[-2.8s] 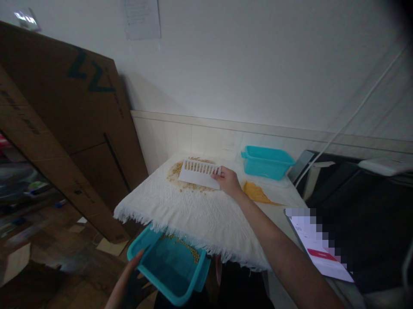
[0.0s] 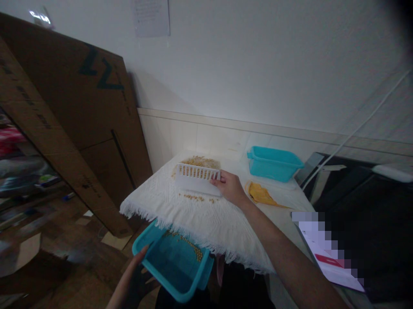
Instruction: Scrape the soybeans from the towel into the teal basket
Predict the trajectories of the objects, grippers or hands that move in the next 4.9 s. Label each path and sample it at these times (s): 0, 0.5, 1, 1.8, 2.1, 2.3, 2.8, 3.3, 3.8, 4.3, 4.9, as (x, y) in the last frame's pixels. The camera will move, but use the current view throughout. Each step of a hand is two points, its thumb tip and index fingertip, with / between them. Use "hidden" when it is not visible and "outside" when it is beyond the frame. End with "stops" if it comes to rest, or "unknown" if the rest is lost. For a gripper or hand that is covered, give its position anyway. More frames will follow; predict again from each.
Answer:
white slotted plastic scraper: (199, 179) (223, 194) (230, 209) (233, 219) (223, 219) (218, 224) (200, 232) (218, 189) (230, 194) (227, 197) (221, 198)
teal plastic basket: (174, 260) (177, 263) (179, 266) (178, 264) (176, 259) (175, 258) (173, 253) (173, 252) (175, 256) stops
right hand: (211, 181)/(212, 180) (238, 198)/(242, 206) (245, 216)/(243, 221) (248, 228)/(245, 230) (240, 230)/(237, 233) (236, 233)/(230, 234) (221, 235)/(213, 235) (234, 194)/(236, 202) (243, 191)/(250, 199) (241, 195)/(245, 199) (234, 200)/(237, 202)

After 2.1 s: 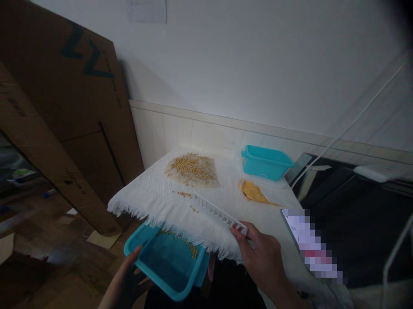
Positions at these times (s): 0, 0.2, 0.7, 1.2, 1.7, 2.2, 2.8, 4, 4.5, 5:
white slotted plastic scraper: (218, 216) (213, 221) (194, 230) (213, 186) (225, 191) (221, 194) (216, 195) (215, 195) (212, 203) (213, 209)
right hand: (235, 227)/(231, 230) (231, 230)/(225, 232) (216, 233)/(207, 233) (229, 192)/(231, 199) (237, 189)/(244, 196) (235, 192)/(239, 197) (229, 197)/(231, 200) (228, 200)/(232, 210) (226, 209)/(230, 219) (228, 218)/(232, 227)

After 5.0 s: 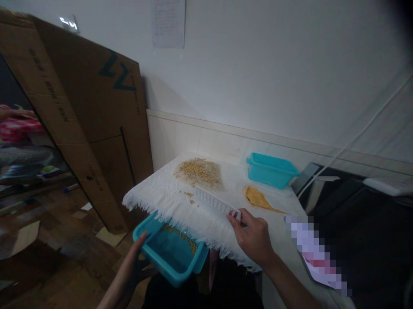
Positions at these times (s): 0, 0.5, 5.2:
white slotted plastic scraper: (216, 206) (206, 212) (203, 197)
left hand: (147, 230)/(152, 233) (145, 231)/(148, 232) (139, 238)/(151, 234)
right hand: (229, 214)/(233, 224) (221, 219)/(221, 226) (216, 205)/(220, 213)

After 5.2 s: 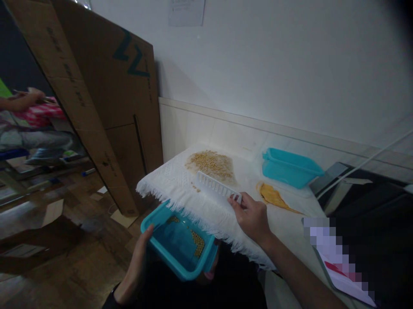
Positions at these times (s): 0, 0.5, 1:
white slotted plastic scraper: (217, 190) (208, 187) (197, 211)
right hand: (231, 199)/(235, 207) (223, 196)/(225, 203) (217, 212)/(214, 216)

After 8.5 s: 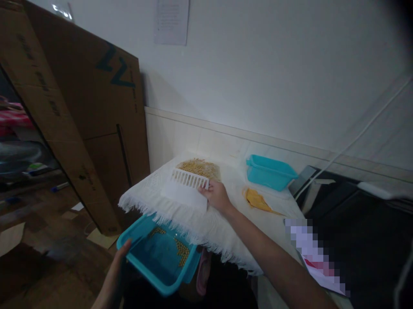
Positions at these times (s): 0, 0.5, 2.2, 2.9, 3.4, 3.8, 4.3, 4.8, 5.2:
white slotted plastic scraper: (187, 188) (209, 175) (203, 175) (199, 178) (198, 181) (205, 176) (208, 174) (203, 178) (202, 179)
pile of soybeans: (197, 168) (197, 168) (196, 176) (195, 177) (197, 172) (196, 173) stops
right hand: (197, 190)/(199, 188) (218, 175)/(220, 174) (213, 181)/(219, 187) (210, 183)/(213, 187) (210, 182)/(214, 185) (216, 178)/(219, 181) (217, 177)/(222, 180) (213, 181)/(217, 184) (213, 183)/(217, 186)

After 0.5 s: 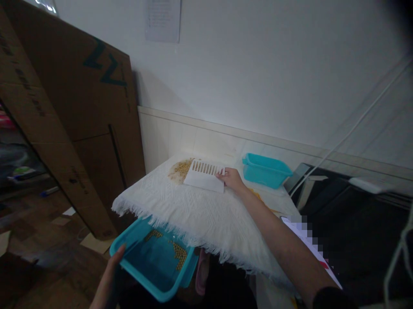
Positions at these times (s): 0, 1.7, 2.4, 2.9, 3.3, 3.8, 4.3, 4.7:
white slotted plastic scraper: (206, 175) (199, 175) (195, 179) (195, 182) (202, 176) (204, 174) (200, 179) (198, 180)
pile of soybeans: (189, 170) (192, 177) (191, 178) (193, 172) (192, 174) stops
right hand: (214, 175)/(217, 174) (210, 181)/(216, 187) (206, 183)/(210, 188) (206, 183)/(211, 185) (213, 179)/(216, 181) (214, 177)/(219, 180) (210, 181)/(214, 184) (209, 183)/(213, 186)

